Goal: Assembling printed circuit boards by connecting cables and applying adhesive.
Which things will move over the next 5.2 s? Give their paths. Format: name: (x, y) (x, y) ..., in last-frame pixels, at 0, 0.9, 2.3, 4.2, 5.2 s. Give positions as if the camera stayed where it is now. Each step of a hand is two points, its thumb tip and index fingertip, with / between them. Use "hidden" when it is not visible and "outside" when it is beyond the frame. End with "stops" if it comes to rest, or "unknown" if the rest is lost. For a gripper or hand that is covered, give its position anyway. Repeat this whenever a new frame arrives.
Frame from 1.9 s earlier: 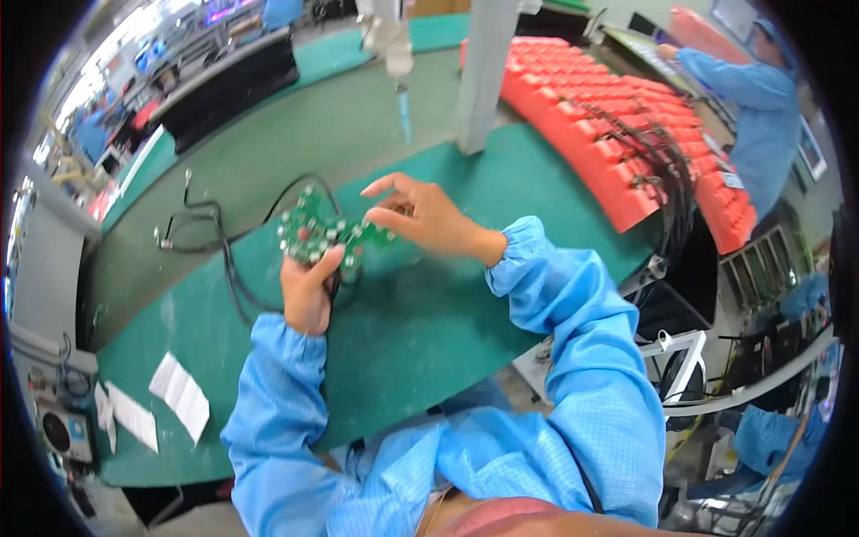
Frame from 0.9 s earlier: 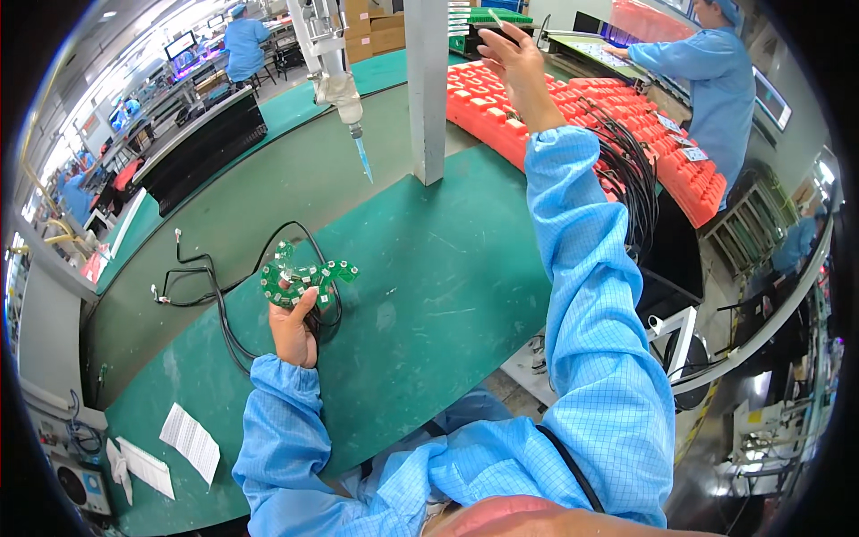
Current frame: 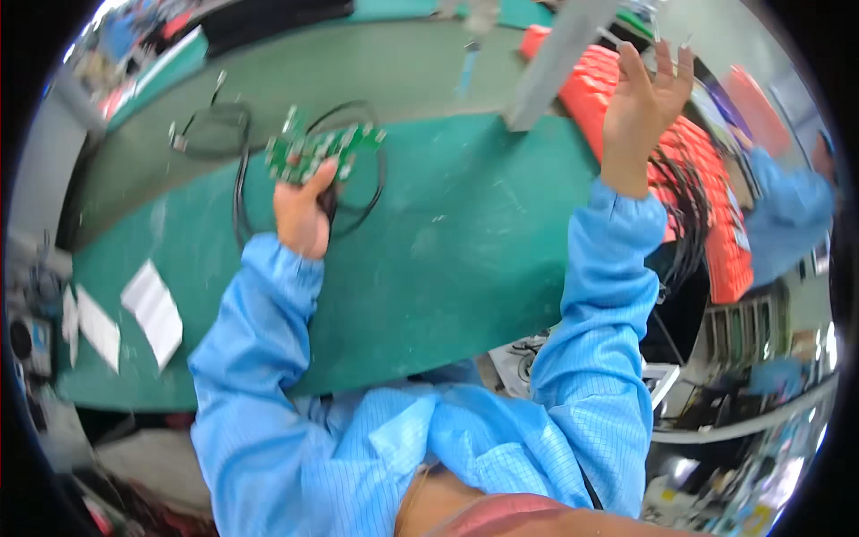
bunch of green circuit boards with black cables: (319, 149) (322, 143) (374, 194) (380, 222) (381, 223)
small white label strips: (651, 36) (365, 141) (384, 180) (364, 195) (366, 194)
left hand: (332, 165)/(314, 142) (345, 157)/(316, 138) (375, 200)/(376, 178) (377, 230)/(385, 202) (379, 231)/(385, 201)
right hand: (629, 53)/(681, 51) (381, 118)/(398, 63) (392, 160)/(371, 111) (372, 182)/(376, 173) (373, 183)/(386, 169)

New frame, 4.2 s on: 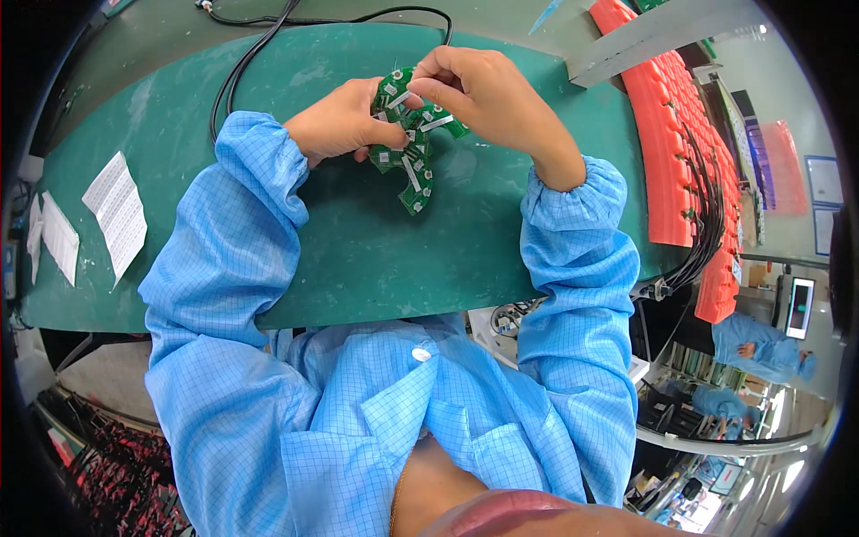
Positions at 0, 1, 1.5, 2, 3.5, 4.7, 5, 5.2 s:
bunch of green circuit boards with black cables: (409, 134) (409, 136) (387, 28) (470, 13) (745, 132) (686, 119) (717, 124) (681, 77)
small white label strips: (399, 99) (400, 98) (337, 20) outside hidden hidden hidden hidden
left hand: (405, 143)/(417, 114) (406, 145)/(416, 113) (387, 51)/(387, 21) (468, 37)/outside (576, 231)/(591, 228) (580, 234)/(592, 234) (587, 241)/(597, 239) (589, 243)/(598, 241)
right hand: (414, 86)/(419, 77) (413, 87)/(432, 76) (487, 55)/(490, 68) (407, 86)/(461, 25) (749, 143)/(752, 143) (686, 126)/(690, 130) (711, 119)/(716, 119) (693, 81)/(690, 80)

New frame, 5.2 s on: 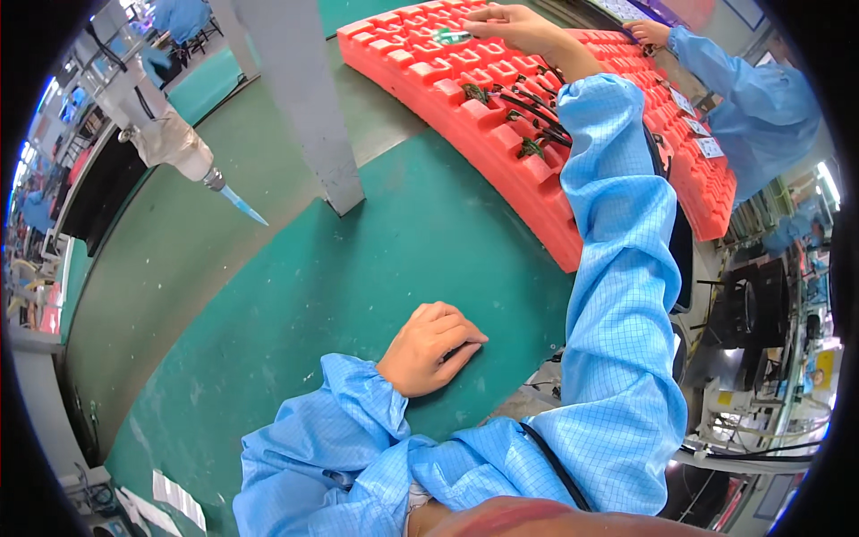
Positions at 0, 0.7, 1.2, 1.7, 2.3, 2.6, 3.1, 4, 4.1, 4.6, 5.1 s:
green arch-shaped circuit board with black cable: hidden (86, 432) (86, 432) (86, 432) (96, 409) (110, 387) (135, 325) (284, 405) (296, 383) stops
green arch-shaped circuit board with black cable: hidden hidden hidden hidden hidden hidden hidden (98, 433) (98, 433) (96, 381) (96, 380)
left hand: (474, 348)/(482, 340) (488, 328)/(492, 324) (479, 318)/(485, 308) (128, 397)/(112, 375) (105, 412)/(90, 406) (121, 396)/(115, 393) (152, 328)/(136, 301) (283, 374)/(267, 321) (162, 339)/(153, 318) (116, 374)/(111, 378) (101, 371)/(99, 371)
right hand: (464, 28)/(467, 25) (472, 63)/(467, 59) (424, 116)/(397, 92) (284, 429)/(262, 431) (229, 429)/(219, 431) (223, 427)/(215, 427) (215, 422)/(210, 420) (303, 371)/(267, 350) (320, 365)/(288, 352) (307, 374)/(287, 365) (308, 381)/(284, 362)

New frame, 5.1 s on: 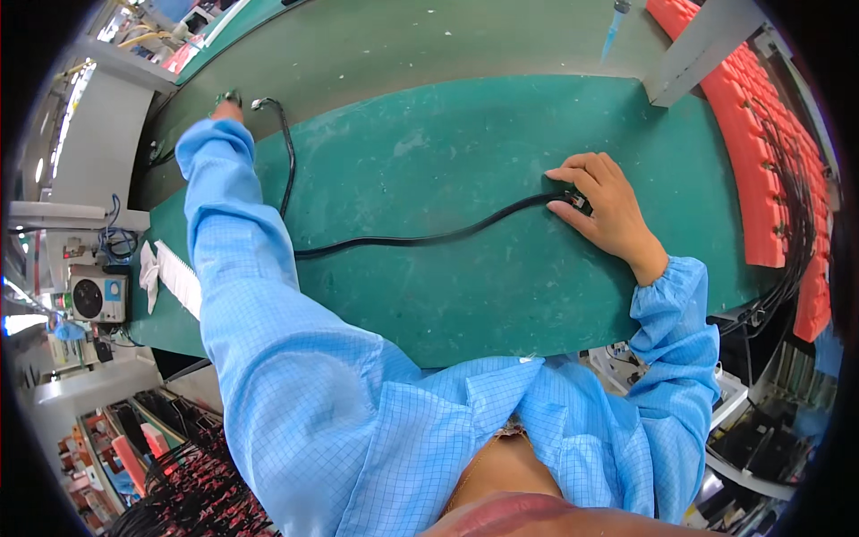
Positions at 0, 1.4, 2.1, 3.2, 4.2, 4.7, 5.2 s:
green arch-shaped circuit board with black cable: (576, 200) (598, 215) (597, 228) (604, 214) (601, 265) stops
green arch-shaped circuit board with black cable: (230, 99) (583, 134) (570, 127) (570, 127) (570, 127) (570, 127) hidden
green arch-shaped circuit board with black cable: (222, 101) (222, 101) (231, 105) (609, 171) (582, 214) stops
white sheet of printed labels: (254, 253) (254, 253) (254, 253) (254, 253) (254, 232) (371, 340) (542, 340)
left hand: (236, 100)/(231, 101) (473, 162)/(466, 152) (211, 123)/(211, 99) (565, 176)/(573, 137) (225, 233)/(193, 225) (304, 291)/(322, 272) (525, 283)/(530, 279)
right hand: (561, 206)/(560, 173) (582, 239)/(577, 174) (565, 246)/(571, 169) (602, 216)/(601, 185) (593, 264)/(583, 195) (612, 233)/(596, 187) (556, 290)/(555, 253)

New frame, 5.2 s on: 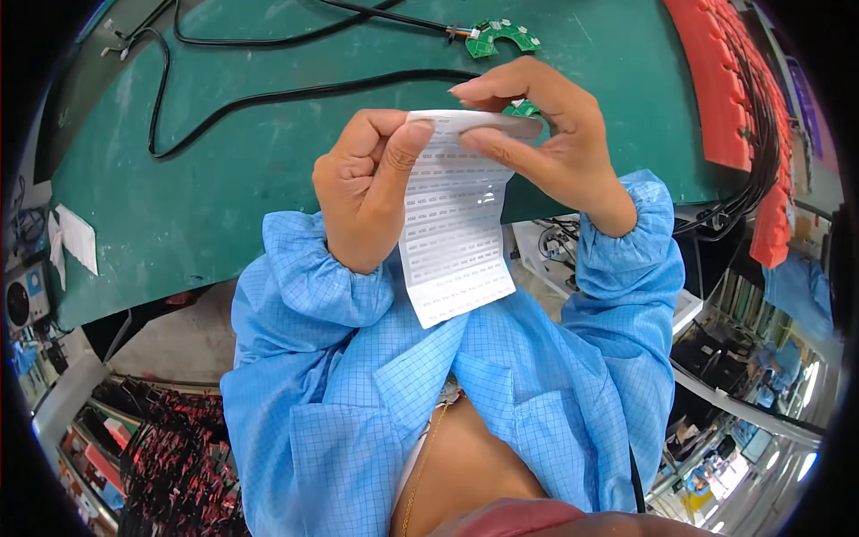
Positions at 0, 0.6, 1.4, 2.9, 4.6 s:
white sheet of printed labels: (455, 215) (450, 224) (466, 261) (470, 252) (480, 237)
left hand: (415, 129)/(425, 128) (432, 151)/(423, 145) (479, 214)/(473, 201) (468, 221)/(465, 206) (466, 205)/(461, 190)
right hand: (466, 143)/(458, 91) (449, 143)/(439, 112) (559, 90)/(557, 88) (492, 32)/(489, 27) (490, 53)/(487, 47)

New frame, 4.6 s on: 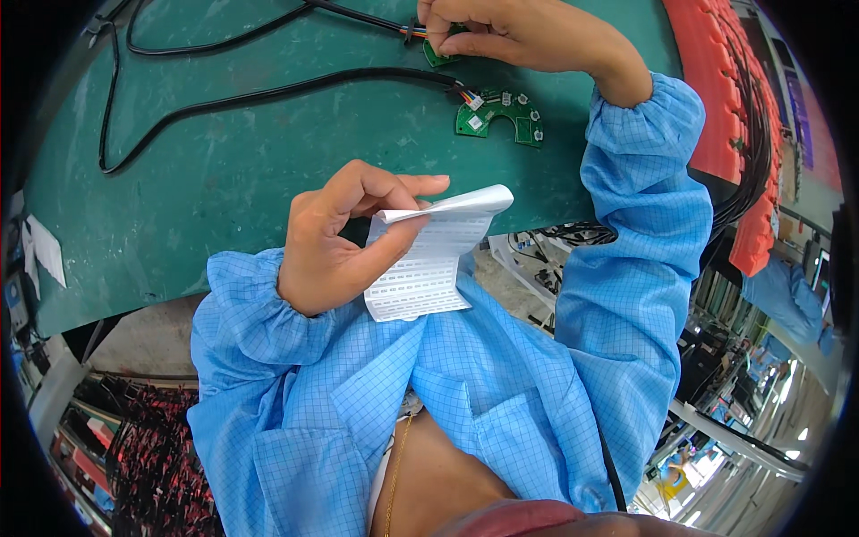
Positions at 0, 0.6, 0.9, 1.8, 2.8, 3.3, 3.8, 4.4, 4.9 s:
green arch-shaped circuit board with black cable: hidden hidden hidden hidden outside (455, 1) (460, 34) (457, 35) (459, 7)
green arch-shaped circuit board with black cable: (444, 48) (465, 43) (483, 49) (460, 25) (460, 25) (460, 25) (457, 84) (444, 92) (454, 94)
white sheet of printed labels: (427, 255) (423, 238) (403, 203) (359, 195) (106, 212) (72, 226) stops
left hand: (413, 220)/(406, 204) (390, 199)/(382, 175) (339, 154)/(328, 118) (355, 115)/(330, 80) (54, 201)/(56, 184) (151, 153)/(106, 105) (377, 127)/(420, 94) (372, 128)/(414, 102) (394, 116)/(429, 88)
right hand: (451, 43)/(450, 36) (458, 54)/(452, 43) (446, 73)/(405, 39) (394, 116)/(377, 84) outside outside (450, 19)/(445, 17) (449, 34)/(443, 31) (450, 14)/outside

